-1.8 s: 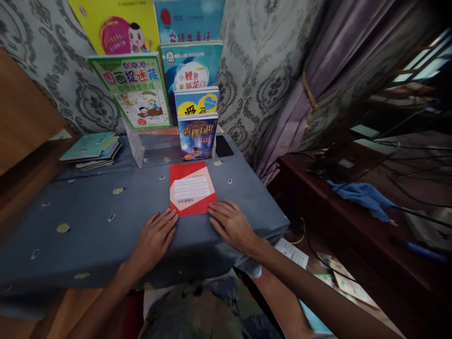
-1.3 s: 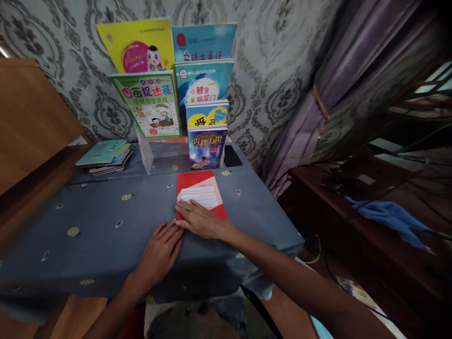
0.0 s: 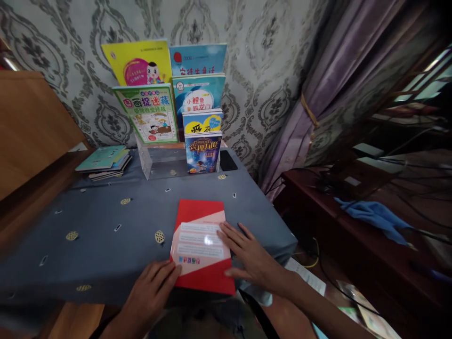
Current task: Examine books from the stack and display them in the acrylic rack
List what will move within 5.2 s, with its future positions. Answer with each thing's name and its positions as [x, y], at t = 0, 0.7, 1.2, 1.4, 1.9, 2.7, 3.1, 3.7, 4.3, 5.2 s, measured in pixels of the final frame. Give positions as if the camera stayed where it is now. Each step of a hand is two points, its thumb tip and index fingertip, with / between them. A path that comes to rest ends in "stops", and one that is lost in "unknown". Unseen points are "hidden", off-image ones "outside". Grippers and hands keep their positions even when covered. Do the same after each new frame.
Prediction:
red picture puzzle book: [202, 242] [198, 190] [201, 205] [201, 204] [202, 205] [201, 206] [199, 206] [200, 205] [200, 201] [200, 195]
left hand: [166, 280]/[181, 267] [169, 156]/[166, 149] [179, 184]/[179, 181] [179, 188]/[182, 185] [177, 190]/[183, 185] [179, 188]/[183, 184] [190, 186]/[196, 181] [211, 192]/[216, 189] [223, 229]/[227, 215] [217, 220]/[227, 217]
right hand: [224, 273]/[215, 232] [220, 185]/[217, 190] [218, 196]/[218, 197] [216, 194]/[215, 189] [176, 191]/[176, 181] [213, 183]/[207, 178] [215, 179]/[210, 174] [216, 181]/[210, 174] [215, 183]/[209, 177] [212, 185]/[209, 178]

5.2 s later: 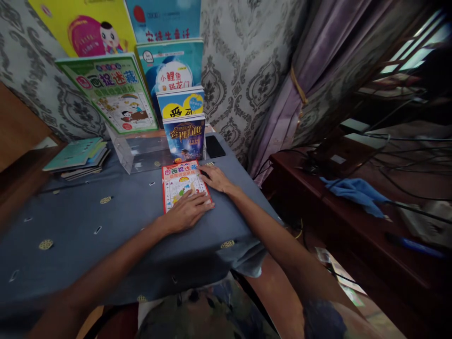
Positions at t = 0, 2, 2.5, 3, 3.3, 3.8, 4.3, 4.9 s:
red picture puzzle book: [186, 186] [185, 188] [184, 188] [187, 194] [189, 193] [189, 193] [188, 194] [186, 205]
left hand: [204, 211]/[214, 207] [164, 177]/[167, 176] [166, 174]/[167, 171] [176, 176]/[178, 175] [180, 175]/[183, 172] [182, 172]/[183, 173] [184, 173]/[186, 169] [182, 177]/[191, 171]
right hand: [199, 175]/[196, 167] [201, 231]/[197, 206] [190, 201]/[188, 189] [185, 193]/[182, 183] [192, 176]/[192, 168] [200, 174]/[196, 171] [200, 172]/[196, 170] [194, 177]/[190, 170]

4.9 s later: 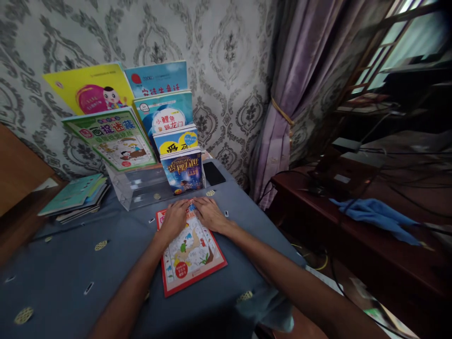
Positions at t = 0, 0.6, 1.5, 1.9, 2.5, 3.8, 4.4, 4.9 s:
red picture puzzle book: [189, 244] [171, 247] [169, 247] [171, 247] [175, 243] [174, 242] stops
left hand: [182, 211]/[191, 203] [175, 216]/[186, 209] [191, 223]/[185, 218] [184, 218]/[185, 211] [185, 212]/[185, 203] [184, 211]/[189, 204] [186, 215]/[191, 209] [186, 223]/[192, 215]
right hand: [194, 210]/[190, 202] [191, 215]/[184, 208] [196, 206]/[187, 201] [192, 213]/[183, 207] [188, 210]/[181, 204] [191, 225]/[185, 216] [191, 231]/[185, 221] [197, 281]/[188, 240]

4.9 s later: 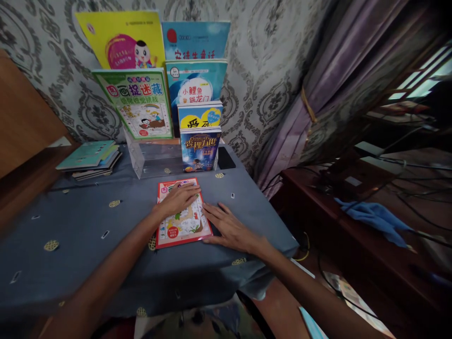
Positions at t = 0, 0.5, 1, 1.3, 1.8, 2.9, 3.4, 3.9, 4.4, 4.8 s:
left hand: [197, 196]/[202, 191] [198, 202]/[204, 198] [200, 211]/[206, 207] [200, 216]/[207, 212] [201, 223]/[209, 216] [189, 262]/[193, 241] [167, 269]/[167, 247] [163, 267]/[168, 248] [164, 262]/[167, 248] [165, 262]/[167, 248]
right hand: [203, 243]/[198, 210] [204, 238]/[197, 211] [203, 235]/[199, 217] [204, 235]/[199, 222] [213, 248]/[203, 236] [216, 246]/[203, 237] [210, 250]/[199, 240] [162, 264]/[150, 247] [159, 238]/[150, 232] [160, 220]/[151, 217]

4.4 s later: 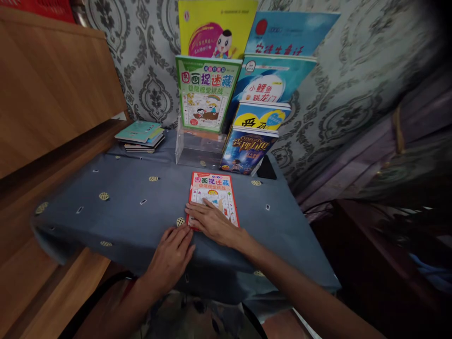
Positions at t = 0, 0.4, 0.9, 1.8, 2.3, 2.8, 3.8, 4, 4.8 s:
red picture puzzle book: [213, 201] [212, 201] [214, 201] [212, 204] [212, 203] [211, 203] [231, 162] [220, 203] [212, 217]
left hand: [193, 243]/[196, 232] [193, 243]/[196, 232] [193, 243]/[196, 232] [198, 183]/[200, 178] [198, 183]/[200, 177] [196, 181]/[198, 174] [204, 151]/[207, 146] [197, 201]/[200, 202] [192, 208]/[198, 201]
right hand: [190, 221]/[181, 212] [192, 205]/[184, 200] [193, 187]/[187, 182] [199, 181]/[193, 172] [222, 184]/[217, 176] [226, 186]/[223, 177] [262, 164]/[249, 159] [247, 215]/[234, 210] unknown

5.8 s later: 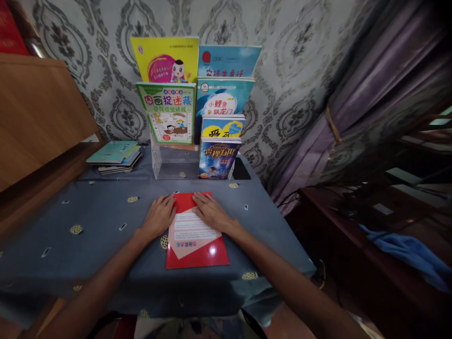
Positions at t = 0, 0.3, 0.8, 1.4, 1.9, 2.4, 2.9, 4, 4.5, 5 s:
left hand: [175, 208]/[179, 202] [175, 208]/[179, 202] [197, 215]/[200, 200] [211, 223]/[220, 212] [214, 240]/[225, 231] [217, 270]/[233, 260] [214, 254]/[227, 243] [196, 219]/[209, 222] [196, 221]/[209, 224] [208, 280]/[210, 234]
right hand: [193, 208]/[189, 197] [208, 203]/[201, 195] [210, 195]/[203, 191] [209, 196]/[202, 193] [208, 196]/[201, 192] [208, 196]/[201, 193] [208, 207]/[201, 199] [162, 299]/[159, 264] [197, 277]/[192, 246] [209, 268]/[205, 241]

